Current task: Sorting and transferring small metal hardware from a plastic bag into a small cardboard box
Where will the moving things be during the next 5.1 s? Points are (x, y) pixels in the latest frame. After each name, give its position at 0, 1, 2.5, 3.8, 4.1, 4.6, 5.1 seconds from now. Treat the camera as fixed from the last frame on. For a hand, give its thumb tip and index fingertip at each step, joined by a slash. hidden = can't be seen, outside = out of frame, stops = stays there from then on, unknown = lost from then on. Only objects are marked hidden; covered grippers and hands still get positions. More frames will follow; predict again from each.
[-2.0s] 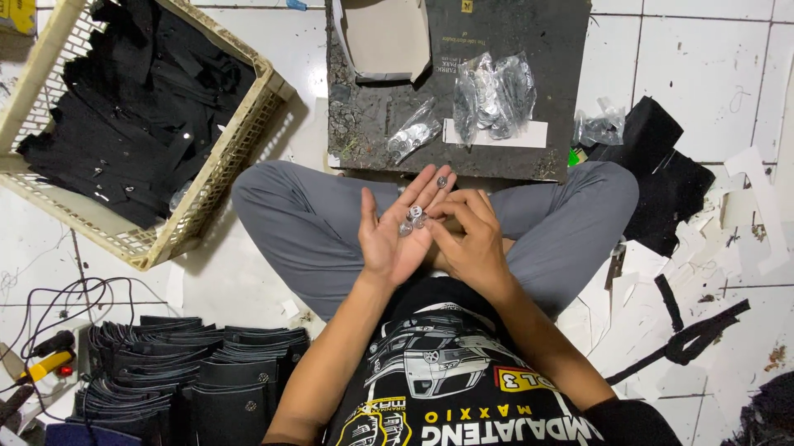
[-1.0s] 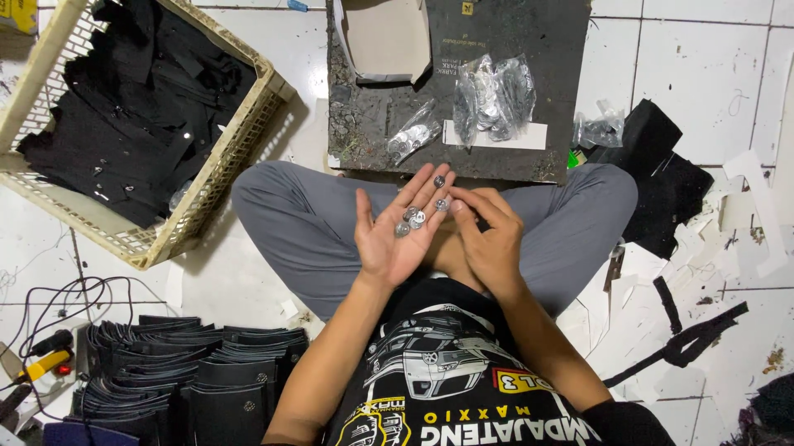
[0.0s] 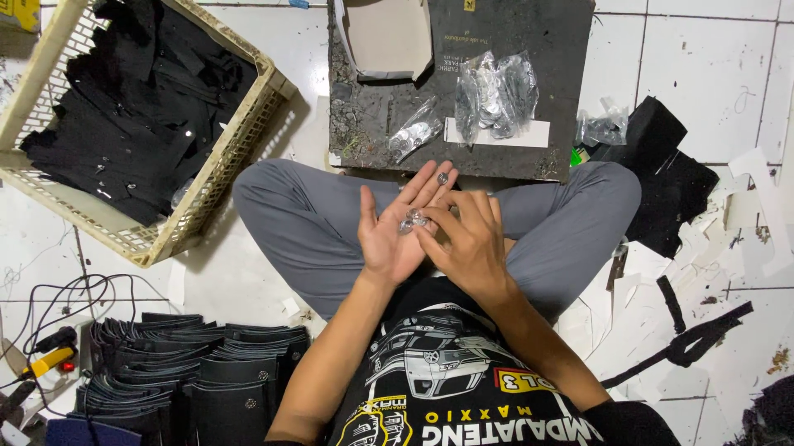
handful of small round metal pieces: (412, 222) (407, 225) (321, 102) (298, 59) (309, 48) (334, 31) (338, 30)
left hand: (354, 188)/(435, 163) (352, 188)/(430, 163) (265, 62)/(336, 37) (246, 27)/outside (249, 13)/outside (265, 4)/outside (269, 3)/outside
right hand: (414, 226)/(423, 212) (427, 226)/(424, 220) (407, 26)/(397, 17) (366, 24)/(362, 17) (377, 18)/(371, 10) (339, 45)/(330, 9) (350, 17)/(341, 5)

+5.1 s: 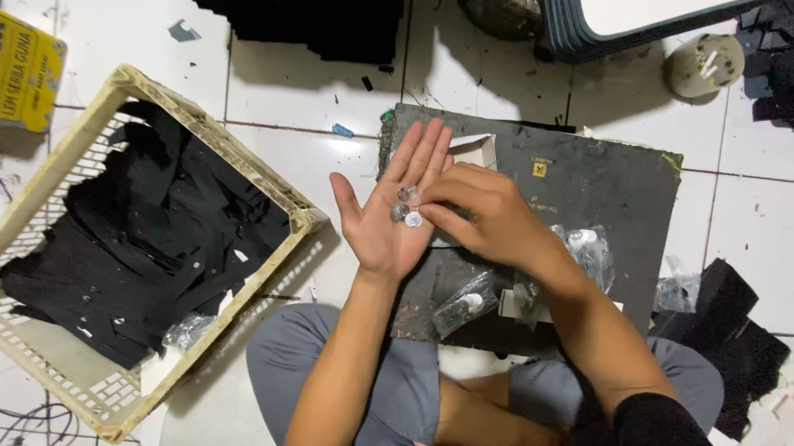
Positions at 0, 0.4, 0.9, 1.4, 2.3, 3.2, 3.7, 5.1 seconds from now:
small white cardboard box: (469, 156) (469, 156) (469, 156) (469, 156) (469, 156) (469, 156) (469, 156) (425, 260)
handful of small round metal pieces: (406, 208) (410, 208) (406, 209) (392, 205) (405, 206) (407, 211) (403, 208) (392, 264)
left hand: (330, 174)/(422, 126) (332, 174)/(425, 125) (328, 176)/(420, 125) (313, 177)/(394, 119) (331, 178)/(419, 123) (331, 182)/(419, 129) (329, 182)/(417, 127) (327, 224)/(413, 186)
right hand: (428, 212)/(422, 201) (438, 216)/(446, 210) (435, 218)/(437, 208) (481, 192)/(471, 180) (426, 224)/(434, 219) (442, 231)/(441, 220) (435, 238)/(428, 219) (428, 308)/(426, 304)

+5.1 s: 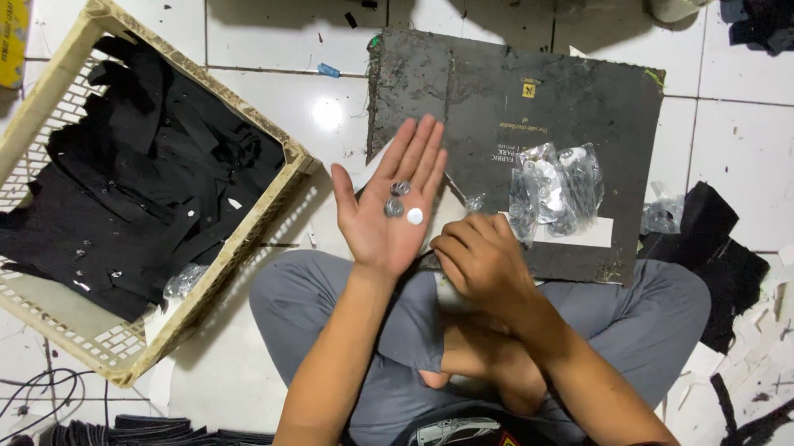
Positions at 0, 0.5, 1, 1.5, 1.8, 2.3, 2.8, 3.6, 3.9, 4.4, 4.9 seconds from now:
small white cardboard box: (428, 204) (408, 197) stops
handful of small round metal pieces: (399, 203) (380, 218) (372, 215) (367, 224) (370, 230) (363, 228) (363, 232) (331, 220) (354, 224) (372, 231) (371, 232)
left hand: (332, 164)/(415, 123) (308, 187)/(391, 140) (302, 185)/(385, 138) (297, 196)/(381, 147) (301, 202)/(385, 154) (295, 201)/(373, 151) (298, 200)/(378, 155) (256, 199)/(327, 142) (280, 200)/(359, 145) (307, 200)/(390, 153) (306, 203)/(383, 152)
right hand: (437, 247)/(434, 243) (400, 249)/(401, 220) (403, 243)/(404, 235) (408, 244)/(405, 234) (396, 255)/(394, 229) (396, 250)/(395, 240) (403, 246)/(396, 231) (446, 212)/(444, 201) (388, 252)/(382, 230) (380, 234)/(373, 216) (380, 234)/(387, 227)

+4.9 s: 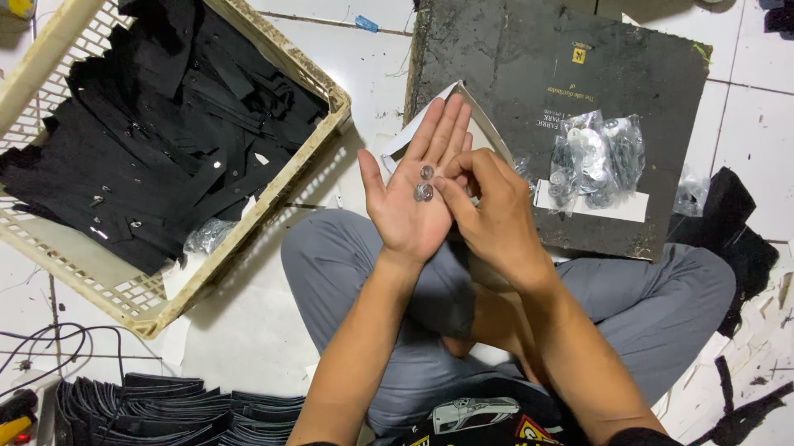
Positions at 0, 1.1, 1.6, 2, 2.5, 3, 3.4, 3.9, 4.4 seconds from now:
handful of small round metal pieces: (424, 185) (418, 184) (414, 178) (410, 180) (389, 174) (391, 173) (424, 181) (425, 182) (418, 177)
left hand: (361, 149)/(443, 102) (350, 152)/(429, 97) (344, 150)/(424, 94) (340, 151)/(424, 97) (313, 146)/(393, 87) (315, 145)/(393, 87) (351, 142)/(453, 96) (354, 141)/(455, 96) (351, 137)/(445, 90)
right hand: (440, 185)/(449, 177) (429, 204)/(424, 177) (436, 204)/(438, 197) (463, 199)/(464, 187) (492, 176)/(486, 157) (500, 170)/(501, 156) (440, 194)/(437, 170) (441, 193)/(439, 181) (455, 194)/(455, 179)

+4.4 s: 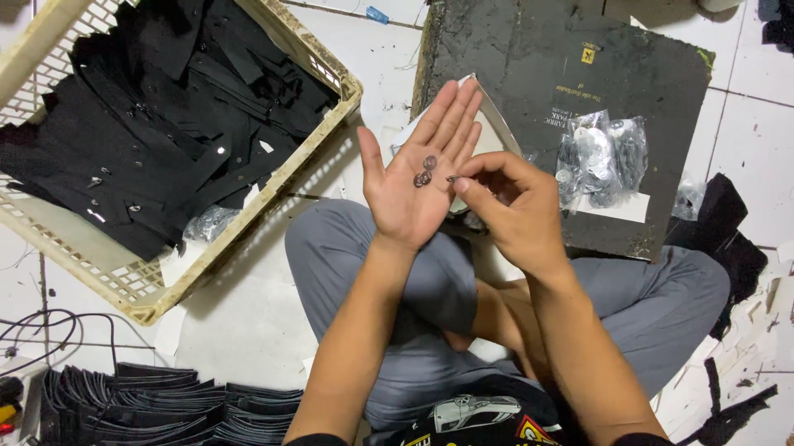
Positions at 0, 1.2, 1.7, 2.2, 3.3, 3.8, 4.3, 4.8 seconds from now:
small clear plastic bag of hardware: (536, 168) (536, 168) (536, 168) (536, 168) (536, 168) (536, 168) (518, 193) (566, 194)
handful of small round metal pieces: (424, 172) (384, 155) (386, 157) (430, 175) (437, 179) (410, 168) (427, 176) (448, 183)
left hand: (358, 128)/(455, 86) (308, 121)/(399, 64) (311, 121)/(402, 65) (367, 126)/(460, 87) (354, 126)/(443, 78) (318, 129)/(395, 68) (349, 130)/(425, 84) (378, 131)/(462, 96)
right hand: (461, 190)/(462, 175) (496, 171)/(495, 157) (502, 170)/(499, 152) (463, 177)/(457, 155) (468, 182)/(471, 165) (535, 162)/(535, 145) (536, 189)/(539, 184) (577, 198)/(579, 194)

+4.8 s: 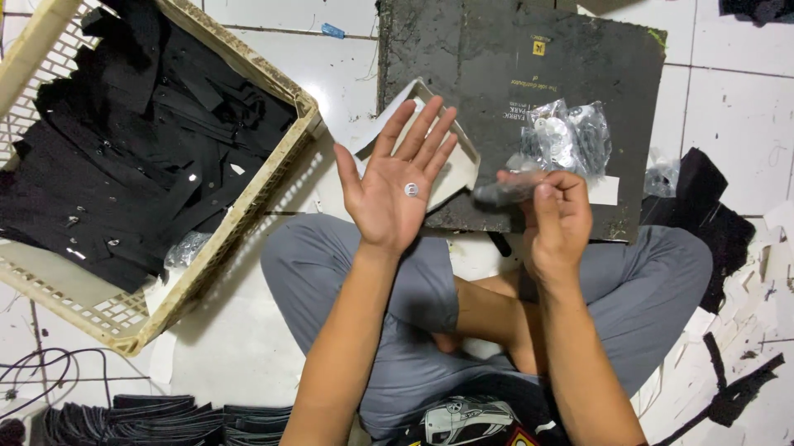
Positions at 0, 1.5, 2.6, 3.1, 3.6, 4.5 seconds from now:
small clear plastic bag of hardware: (509, 190) (439, 199) (442, 213) (452, 202) (443, 196) (471, 201)
handful of small round metal pieces: (411, 190) hidden (433, 197) hidden hidden (422, 191)
left hand: (334, 146)/(413, 104) (368, 149)/(446, 116) (365, 149)/(438, 112) (369, 147)/(447, 112) (370, 146)/(450, 113) (368, 143)/(429, 111)
right hand: (541, 189)/(543, 185) (477, 227)/(422, 158) (456, 228)/(409, 161) (476, 226)/(411, 156) (453, 219)/(421, 151) (465, 222)/(457, 175)

